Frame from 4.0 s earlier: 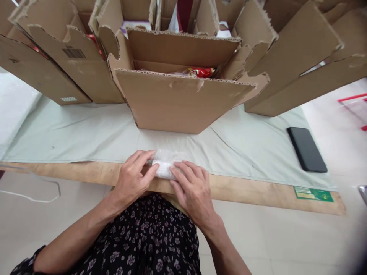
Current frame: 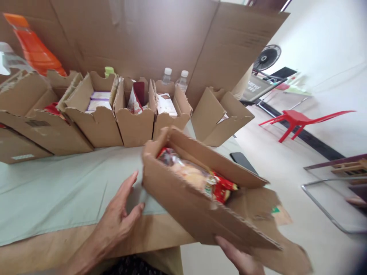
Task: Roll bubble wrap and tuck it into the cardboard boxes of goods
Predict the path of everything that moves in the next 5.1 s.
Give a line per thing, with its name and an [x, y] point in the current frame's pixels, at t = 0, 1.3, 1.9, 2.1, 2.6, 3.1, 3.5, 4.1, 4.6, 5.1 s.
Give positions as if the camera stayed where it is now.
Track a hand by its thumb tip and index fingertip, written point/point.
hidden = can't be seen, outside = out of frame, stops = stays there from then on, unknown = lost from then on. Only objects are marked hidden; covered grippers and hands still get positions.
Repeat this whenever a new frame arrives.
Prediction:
cardboard box with red bag of pastries: [209, 195] [219, 141] [200, 128] [201, 121] [199, 116] [195, 113] [160, 101] stops
cardboard box with white carton: [171, 109] [171, 109] [171, 109] [171, 109] [171, 109] [171, 109] [166, 113] [210, 184] [133, 159] [115, 145]
left hand: [138, 198]/[134, 172] [144, 198]/[151, 187] [144, 199]/[152, 189] [144, 198]/[152, 189] [144, 196]/[152, 187] [145, 197]/[152, 188] [142, 194]/[150, 186] [154, 180]/[146, 153] [104, 185]/[89, 162] [6, 193]/outside
right hand: [215, 231]/[223, 207] [209, 163]/[254, 154] [186, 159]/[191, 148] [182, 152]/[186, 138] [195, 144]/[195, 134] [205, 120]/[201, 116] [175, 122]/[171, 122] [254, 247]/[271, 218] [164, 180]/[169, 171] [156, 175]/[164, 164]

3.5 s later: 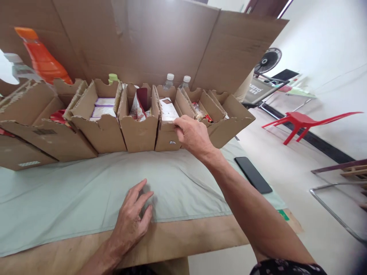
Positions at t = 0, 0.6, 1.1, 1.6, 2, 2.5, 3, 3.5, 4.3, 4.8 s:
cardboard box with white carton: [170, 120] [216, 193] [138, 168] [120, 154] stops
piece of bubble wrap: hidden hidden hidden hidden hidden outside outside [111, 234] [129, 223] [120, 238]
left hand: [146, 202]/[154, 194] [158, 188]/[150, 160] [108, 194]/[93, 170] [11, 202]/outside outside outside outside outside/[102, 267] [84, 236]/[97, 233] [90, 212]/[107, 204]
right hand: [179, 128]/[174, 128] [267, 263]/[283, 231] [169, 189]/[173, 178] [159, 182]/[168, 170] [161, 182]/[167, 174] [161, 182]/[166, 173] [153, 200]/[152, 185] [133, 222]/[126, 229] [171, 235]/[163, 240] outside

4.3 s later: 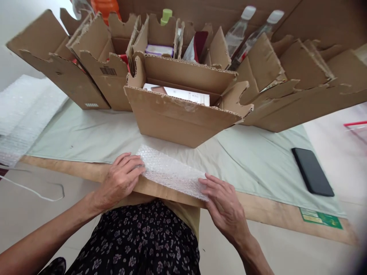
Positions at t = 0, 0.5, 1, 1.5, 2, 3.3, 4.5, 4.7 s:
piece of bubble wrap: [171, 173] [164, 180] [192, 193] [178, 165] [174, 163] [189, 206] [176, 177] [176, 174]
left hand: [136, 170]/[145, 171] [139, 156]/[152, 154] [153, 173]/[167, 170] [139, 166]/[148, 166] [169, 178]/[177, 163] [166, 200]/[185, 212] [163, 196]/[174, 190] [162, 182]/[167, 170]
right hand: [208, 194]/[201, 195] [170, 225]/[160, 226] [231, 225]/[225, 237] [225, 183]/[212, 186] [185, 178]/[179, 166] [208, 224]/[195, 219] [185, 197]/[178, 192] [186, 187]/[186, 177]

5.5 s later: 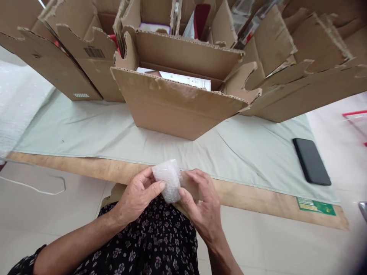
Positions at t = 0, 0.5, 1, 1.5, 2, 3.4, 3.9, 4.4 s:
cardboard box with white carton: [181, 92] [181, 92] [181, 92] [181, 92] [181, 92] [211, 147] [210, 147] [279, 138]
piece of bubble wrap: [168, 180] [189, 191] [253, 73] [223, 95] [222, 104] [257, 173] [248, 170] hidden
left hand: [168, 182]/[171, 172] [171, 200]/[191, 181] [162, 170]/[175, 164] [163, 170]/[175, 166] [162, 170]/[172, 168] [163, 155]/[159, 137] [162, 155]/[154, 133] [183, 155]/[184, 129]
right hand: [183, 186]/[184, 171] [202, 187]/[203, 187] [259, 70]/[297, 26] [231, 86]/[244, 96] [224, 89]/[225, 101] [229, 187]/[256, 169] unknown

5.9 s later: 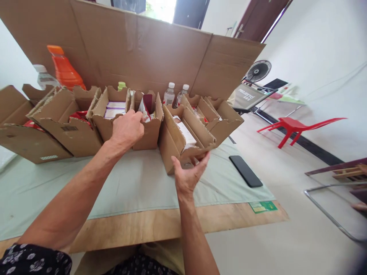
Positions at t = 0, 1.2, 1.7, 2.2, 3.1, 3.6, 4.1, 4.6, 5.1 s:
cardboard box with white carton: [183, 140] [172, 111] stops
cardboard box with red and white pouch: [146, 122] [144, 119] [176, 183] [165, 173] [144, 146] stops
piece of bubble wrap: hidden hidden hidden hidden outside outside outside outside [146, 263]
left hand: [137, 123]/[141, 121] [142, 176]/[148, 167] [116, 167]/[111, 150] [118, 193]/[119, 168] [85, 173]/[76, 154] outside outside outside outside
right hand: [172, 154]/[208, 148] [150, 127]/[148, 123] [233, 202]/[230, 187] [184, 197]/[184, 179] [170, 180]/[170, 172] unknown

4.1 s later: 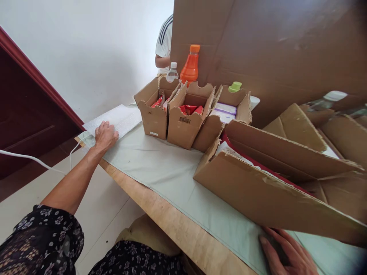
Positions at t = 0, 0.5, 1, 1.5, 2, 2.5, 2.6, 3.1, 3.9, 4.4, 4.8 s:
piece of bubble wrap: [114, 122] [131, 137] hidden outside [223, 248] [232, 268] [233, 266] [232, 265] outside outside outside
left hand: [116, 133]/[116, 129] [130, 162]/[134, 154] unknown
right hand: [262, 237]/[259, 226] [271, 241]/[265, 230] outside/[302, 264] [251, 272]/[249, 247] outside/[217, 272] outside outside outside/[268, 264] outside outside outside

